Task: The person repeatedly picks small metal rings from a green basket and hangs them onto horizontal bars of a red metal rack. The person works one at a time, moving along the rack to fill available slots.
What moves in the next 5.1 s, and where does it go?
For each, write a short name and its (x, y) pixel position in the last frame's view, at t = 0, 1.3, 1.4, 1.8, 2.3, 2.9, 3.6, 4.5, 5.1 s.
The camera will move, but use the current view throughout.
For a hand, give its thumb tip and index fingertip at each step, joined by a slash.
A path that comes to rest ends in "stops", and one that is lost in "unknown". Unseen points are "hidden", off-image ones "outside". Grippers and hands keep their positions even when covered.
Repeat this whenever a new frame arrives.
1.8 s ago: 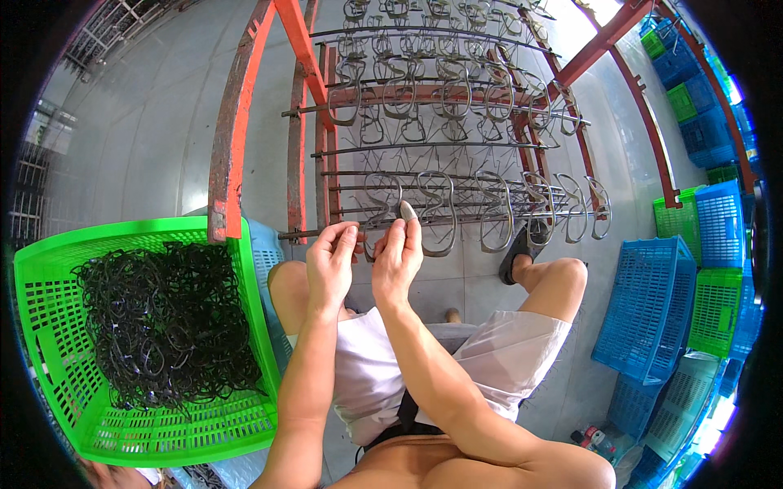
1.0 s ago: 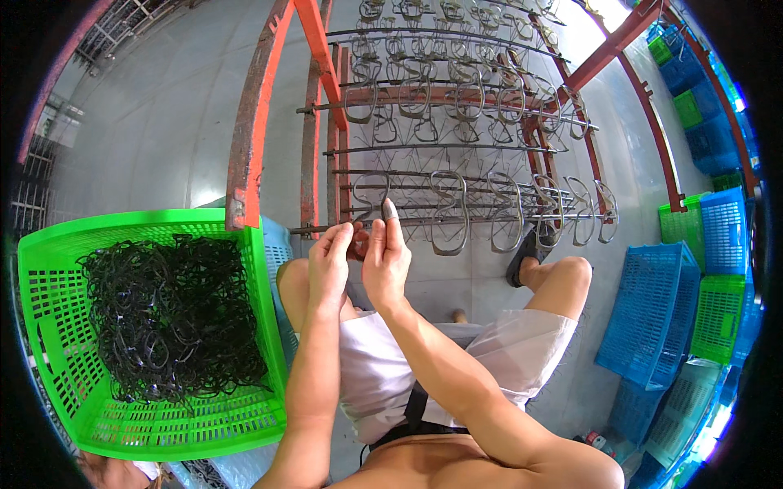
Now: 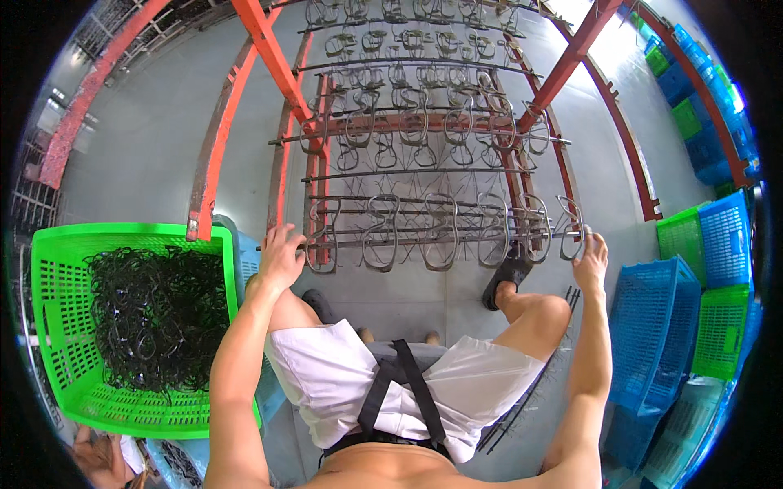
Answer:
bunch of dark eyeglass frames: hidden hidden hidden (183, 320) (200, 326) (393, 307) (406, 302) (413, 295) (421, 293)
dark eyeglass frame: hidden hidden hidden hidden (264, 323) (565, 231) (554, 230) (546, 226) (545, 226)
left hand: (300, 253)/(299, 239) (190, 317)/(165, 322) (188, 317)/(165, 322) (179, 317)/(153, 312) (221, 336)/(175, 332) (388, 329)/(368, 282) (401, 324)/(377, 278) (414, 317)/(392, 271) (420, 318)/(398, 272)
right hand: (576, 258)/(587, 232) (400, 337)/(396, 321) (383, 346)/(377, 332) (314, 346)/(308, 333) (278, 311)/(271, 324) (581, 239)/(575, 235) (572, 232)/(567, 232) (559, 230)/(552, 227) (562, 227)/(556, 221)

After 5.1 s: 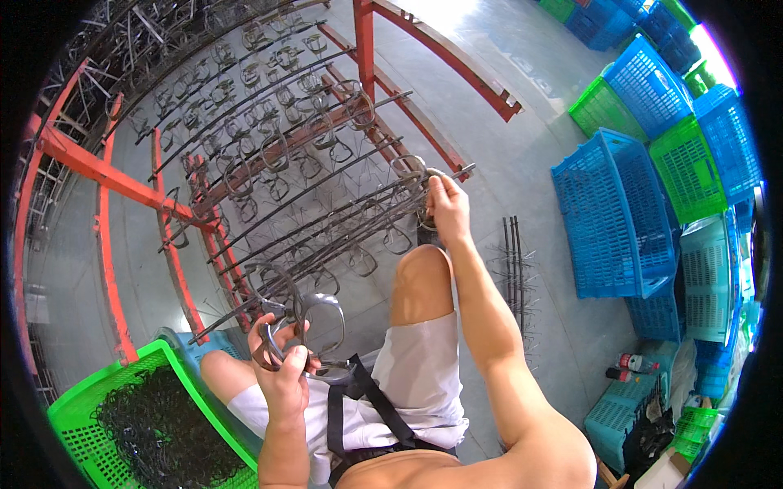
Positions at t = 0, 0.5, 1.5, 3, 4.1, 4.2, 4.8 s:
bunch of dark eyeglass frames: (294, 325) (307, 361) (303, 324) (293, 346) (309, 378) (311, 385) (276, 390)
dark eyeglass frame: hidden hidden hidden hidden (352, 355) (356, 358) (342, 237)
left hand: (299, 349)/(269, 316) (309, 354)/(293, 324) (324, 357)/(288, 319) (320, 368)/(282, 341) (321, 417)/(314, 394) (324, 420)/(319, 400) (265, 395)/(260, 365)
right hand: (431, 179)/(425, 176) (329, 362)/(318, 348) (403, 196)/(397, 190) (389, 210)/(397, 201) (345, 340)/(348, 352) (348, 347)/(350, 358) (359, 235)/(355, 229)

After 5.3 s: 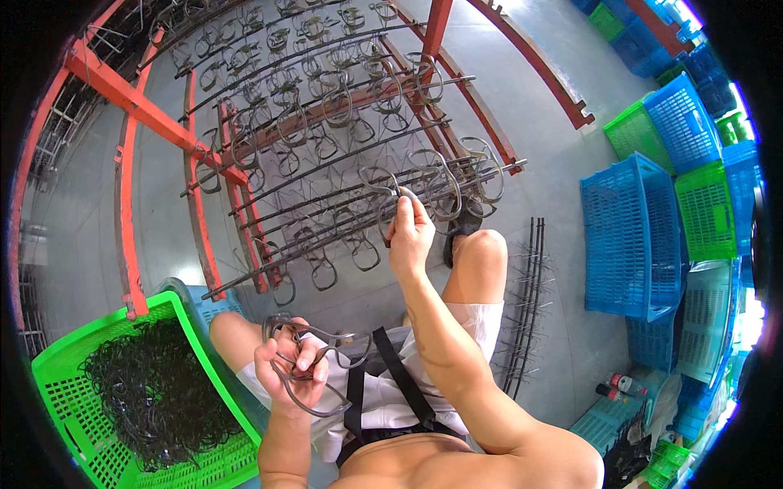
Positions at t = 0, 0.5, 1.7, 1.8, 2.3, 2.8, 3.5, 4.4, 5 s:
dark eyeglass frame: hidden hidden (356, 239) (340, 231) (330, 226) (322, 227) (337, 232) stops
dark eyeglass frame: hidden hidden (289, 342) (298, 350) (300, 323) (292, 324) (301, 261) (284, 252) (309, 242)
left hand: (264, 338)/(299, 319) (263, 341)/(290, 324) (255, 329)/(283, 320) (268, 334)/(284, 323) (302, 336)/(294, 317) (283, 330)/(281, 319) (275, 297)/(268, 288) (268, 272)/(276, 264) (264, 304)/(266, 299)
right hand: (402, 199)/(396, 190) (389, 203)/(390, 193) (364, 255)/(359, 244) (362, 234)/(359, 223) (342, 229)/(341, 212) (336, 229)/(339, 211) (314, 267)/(309, 254) (286, 257)/(290, 238) (304, 261)/(305, 244)

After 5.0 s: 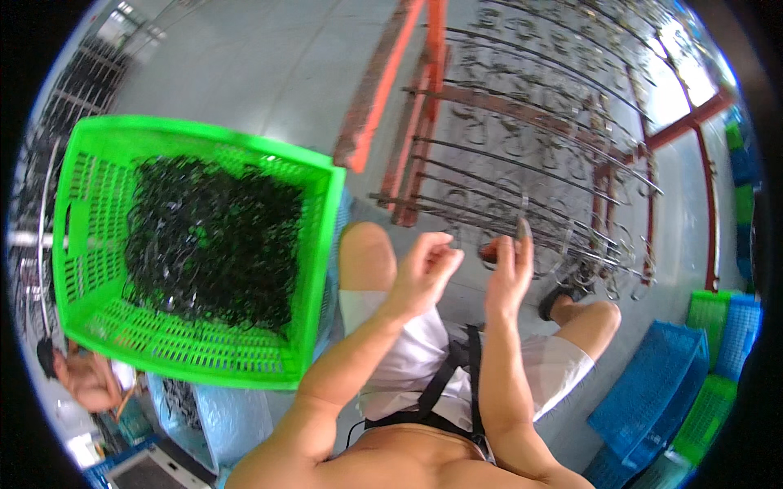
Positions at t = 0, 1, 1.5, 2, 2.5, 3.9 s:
dark metal rod with wire hooks: (520, 232) (520, 232) (520, 232) (520, 232) (520, 232) (593, 181)
dark eyeglass frame: (644, 269) (644, 269) (644, 269) (644, 269) (644, 269) (719, 295)
dark eyeglass frame: (618, 260) (618, 260) (618, 260) (618, 260) (618, 260) (702, 262)
dark eyeglass frame: (588, 249) (588, 249) (588, 249) (588, 249) (588, 249) (673, 214)
dark eyeglass frame: (548, 238) (548, 238) (548, 238) (548, 238) (548, 238) (605, 150)
dark eyeglass frame: (516, 226) (500, 224) (500, 224) (500, 224) (500, 224) (513, 75)
dark eyeglass frame: hidden (309, 251) (451, 209) (449, 205) (434, 202) (429, 9)
left hand: (441, 247)/(440, 242) (311, 235)/(314, 243) (421, 211)/(425, 207) (419, 209)/(426, 209) (410, 208)/(417, 210) (376, 40)/(375, 15)
right hand: (506, 239)/(511, 225) (334, 286)/(336, 253) (460, 222)/(463, 211) (458, 217)/(459, 204) (437, 213)/(452, 194) (688, 307)/(699, 298)

